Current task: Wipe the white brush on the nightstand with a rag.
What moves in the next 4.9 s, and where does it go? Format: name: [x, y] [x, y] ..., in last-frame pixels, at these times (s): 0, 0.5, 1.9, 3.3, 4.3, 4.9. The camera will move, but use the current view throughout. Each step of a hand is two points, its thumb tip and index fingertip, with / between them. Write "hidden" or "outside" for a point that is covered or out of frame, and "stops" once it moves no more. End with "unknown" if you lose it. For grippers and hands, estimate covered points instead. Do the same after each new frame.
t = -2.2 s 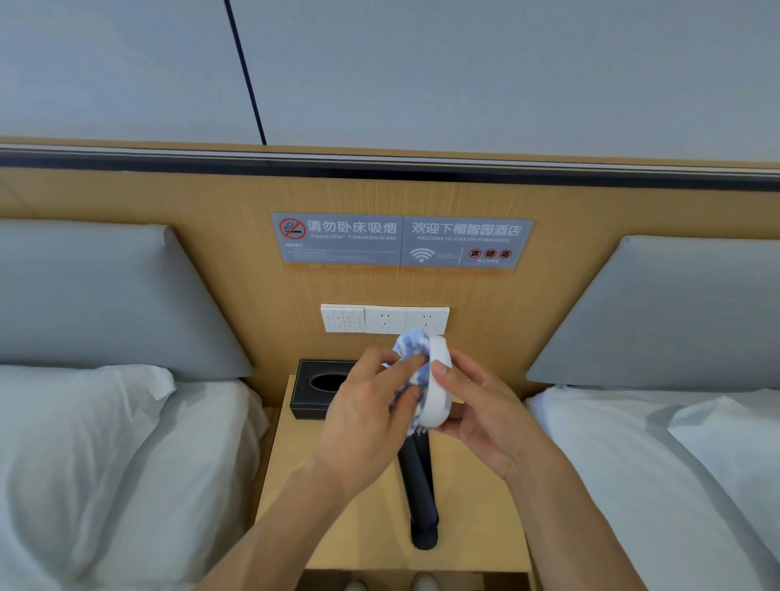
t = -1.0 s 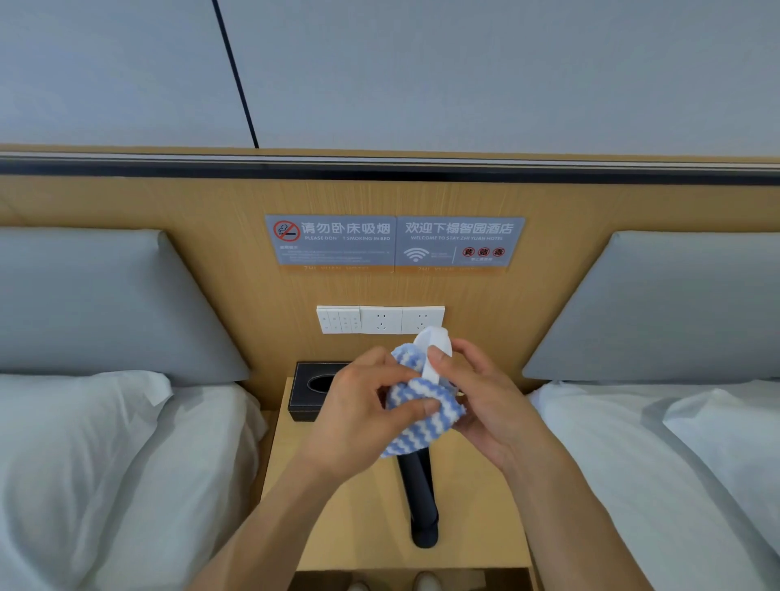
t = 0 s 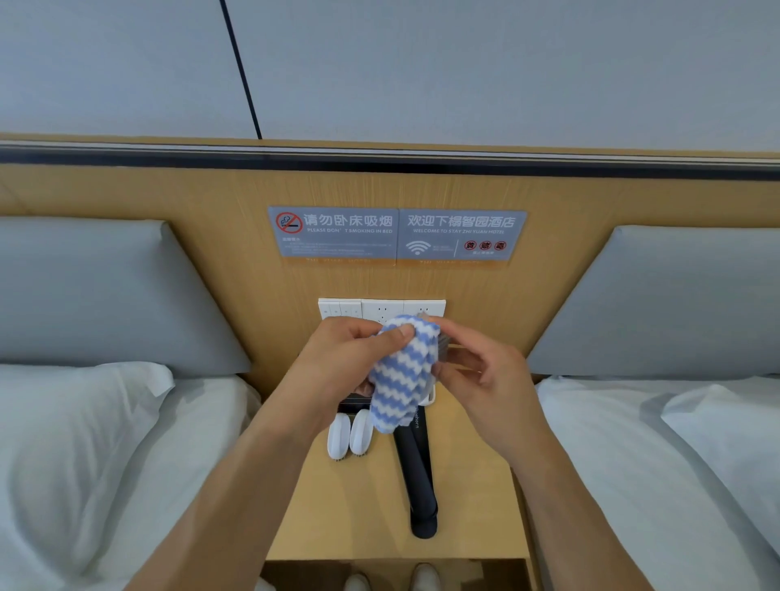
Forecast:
blue and white striped rag: [402, 372] [402, 369] [321, 405] [319, 452] [349, 442] [374, 410]
white brush with loop handle: [434, 359] [437, 351] [386, 436] [358, 482] stops
white brush with loop handle: hidden hidden [416, 384] [416, 384] [419, 390] [418, 411]
left hand: [410, 327]/[408, 350] [409, 315]/[408, 341] [314, 408]/[316, 390] [316, 451]/[314, 437] [345, 443]/[342, 429] [369, 406]/[367, 384]
right hand: [431, 362]/[422, 317] [427, 363]/[443, 310] [395, 435]/[391, 421] [376, 481]/[379, 479] [434, 407]/[436, 399] [421, 416]/[431, 413]

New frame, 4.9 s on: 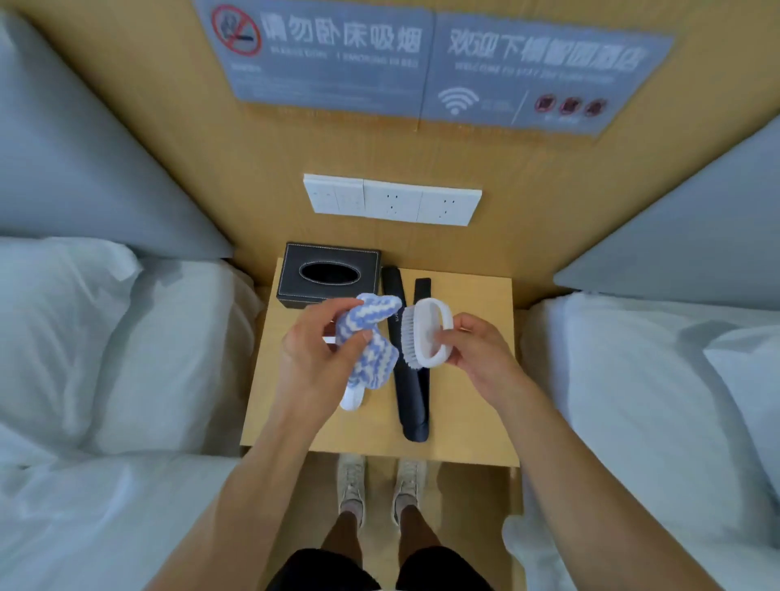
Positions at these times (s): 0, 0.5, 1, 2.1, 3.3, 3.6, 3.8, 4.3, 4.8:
blue and white striped rag: [369, 338] [388, 275] [440, 238] [450, 299] [374, 420] [383, 412] [391, 338] [379, 252] [414, 284]
white brush with loop handle: [427, 333] [406, 329] [445, 298] [484, 313] [451, 355] [457, 351] [462, 314] [419, 340] [467, 332]
left hand: [363, 330]/[362, 303] [378, 285]/[381, 278] [408, 282]/[433, 224] [425, 304]/[478, 281] [413, 431]/[428, 394] [422, 428]/[419, 371] [412, 344]/[406, 297] [380, 285]/[391, 244] [428, 333]/[459, 296]
right hand: [430, 336]/[443, 336] [413, 319]/[401, 326] [445, 292]/[431, 238] [468, 292]/[455, 249] [448, 350]/[433, 295] [441, 347]/[448, 304] [453, 308]/[452, 284] [428, 351]/[395, 313] [463, 340]/[427, 272]

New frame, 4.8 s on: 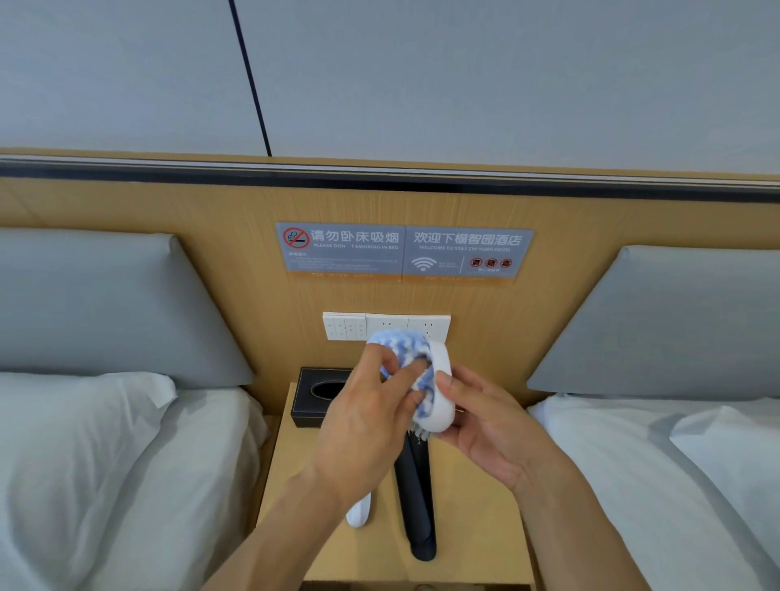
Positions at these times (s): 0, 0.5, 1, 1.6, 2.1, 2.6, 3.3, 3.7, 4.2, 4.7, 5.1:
blue and white striped rag: [405, 362] [414, 418] [422, 404] [404, 392] [387, 389] [388, 390] [375, 409] [386, 404] [393, 400] [313, 404] [272, 459]
white brush with loop handle: [436, 388] [447, 393] [444, 375] [430, 352] [419, 358] [427, 379] [424, 382] [425, 390] [430, 385] [396, 421] [342, 477]
left hand: [415, 388]/[429, 368] [420, 440]/[443, 412] [445, 421]/[442, 403] [414, 392]/[413, 382] [398, 367]/[397, 367] [412, 385]/[413, 373] [394, 347]/[382, 394] [410, 389]/[405, 387] [411, 435]/[409, 404] [315, 396]/[314, 382] [263, 443]/[262, 441]
right hand: [429, 378]/[412, 361] [440, 382]/[425, 354] [440, 366]/[433, 341] [440, 361]/[438, 315] [428, 367]/[424, 300] [432, 383]/[440, 326] [428, 399]/[419, 342] [424, 401]/[429, 361] [437, 386]/[415, 385] [403, 419]/[400, 410] [346, 473]/[353, 466]

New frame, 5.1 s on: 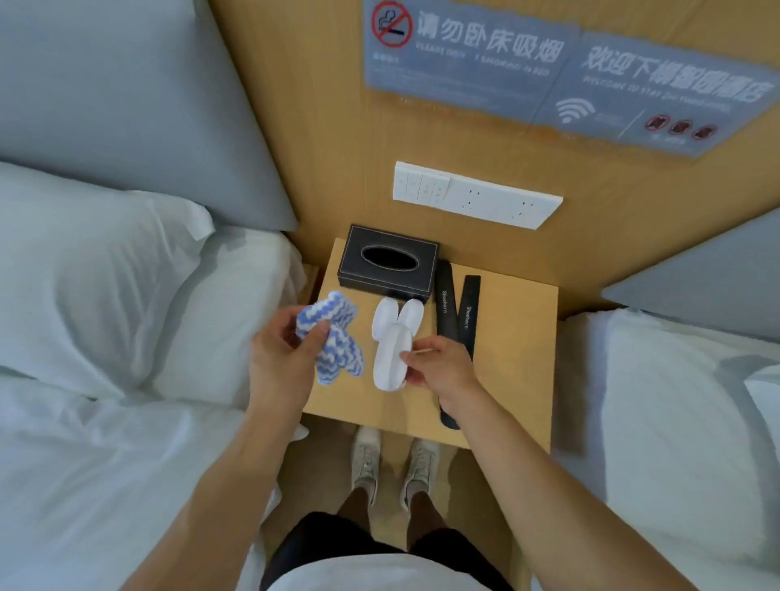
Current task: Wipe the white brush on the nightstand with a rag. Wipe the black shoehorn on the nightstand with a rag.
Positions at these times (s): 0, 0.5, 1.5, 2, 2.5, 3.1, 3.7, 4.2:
blue and white striped rag: [330, 336] [304, 360] [317, 365] [348, 361] [373, 358] [421, 337] [567, 228] hidden
white brush with loop handle: [392, 357] [362, 364] [366, 370] [366, 370] [366, 370] [366, 370] [366, 370] hidden
long black shoehorn: [447, 323] [447, 323] [447, 323] [445, 338] [448, 340] [486, 359] [609, 229] outside
left hand: [321, 318]/[319, 314] [295, 351]/[295, 346] [311, 354]/[309, 352] [342, 349]/[338, 346] [368, 346]/[366, 343] [415, 321]/[413, 317] [563, 202]/[561, 179] unknown
right hand: [401, 357]/[408, 351] [368, 358]/[382, 351] [383, 359]/[380, 362] [435, 363]/[463, 348] [444, 368]/[468, 351] [468, 385]/[479, 369] [586, 295]/[575, 265] outside

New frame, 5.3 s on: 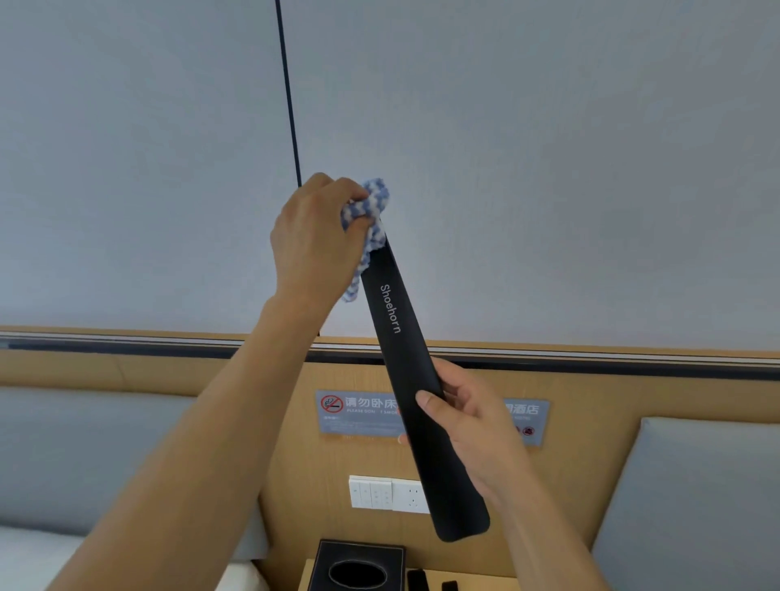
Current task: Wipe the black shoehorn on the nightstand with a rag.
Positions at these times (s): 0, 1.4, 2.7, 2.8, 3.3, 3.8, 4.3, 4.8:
blue and white striped rag: [366, 229] [411, 343] [411, 391] [409, 392] [399, 361] [398, 350] [329, 356] [422, 382]
long black shoehorn: [411, 372] [461, 351] [474, 355] [475, 362] [434, 379] [460, 371] [465, 365] [466, 357]
left hand: [354, 212]/[361, 194] [391, 365]/[409, 369] [406, 381]/[421, 373] [404, 384]/[421, 375] [391, 370]/[401, 351] [397, 383]/[413, 353] [314, 377]/[329, 345] [409, 407]/[427, 379]
right hand: [412, 395]/[404, 364] [490, 340]/[451, 340] [442, 375]/[436, 336] [440, 379]/[435, 345] [440, 383]/[420, 383] [470, 376]/[443, 374] [493, 371]/[472, 369] [465, 364]/[437, 365]

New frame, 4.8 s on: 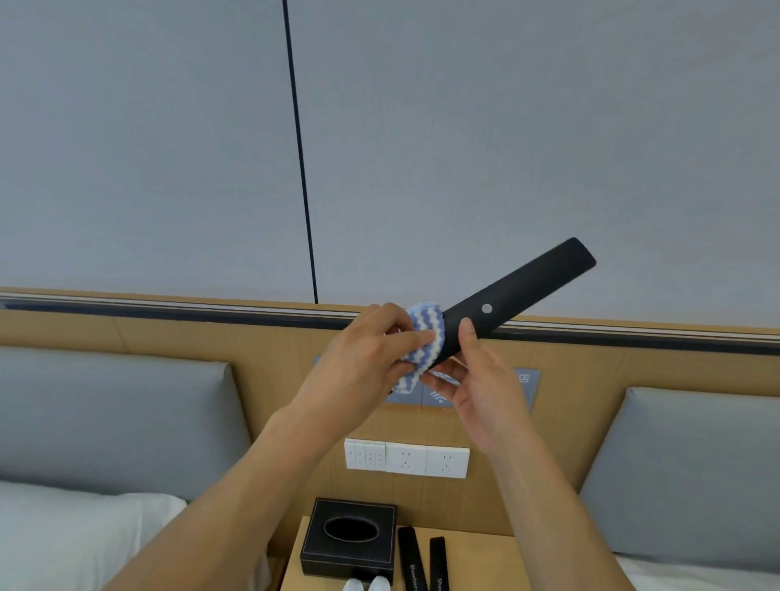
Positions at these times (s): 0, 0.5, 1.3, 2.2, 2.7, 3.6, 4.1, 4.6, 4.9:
blue and white striped rag: [420, 344] [436, 333] [445, 296] [440, 264] [435, 347] [414, 475] [434, 534] [418, 571] [417, 569]
long black shoehorn: [463, 322] [445, 347] [436, 347] [430, 375] [447, 420] [470, 542] outside outside outside
left hand: [407, 367]/[425, 340] [416, 343]/[438, 334] [437, 309]/[460, 301] [415, 283]/[434, 278] [416, 366]/[425, 364] [403, 471]/[413, 461] [423, 525]/[432, 517] [410, 565]/[414, 552] [409, 564]/[412, 551]
right hand: [463, 327]/[435, 328] [435, 372]/[427, 341] [423, 371]/[418, 334] [426, 391]/[411, 357] [440, 419]/[425, 396] [459, 573]/[465, 519] outside outside outside

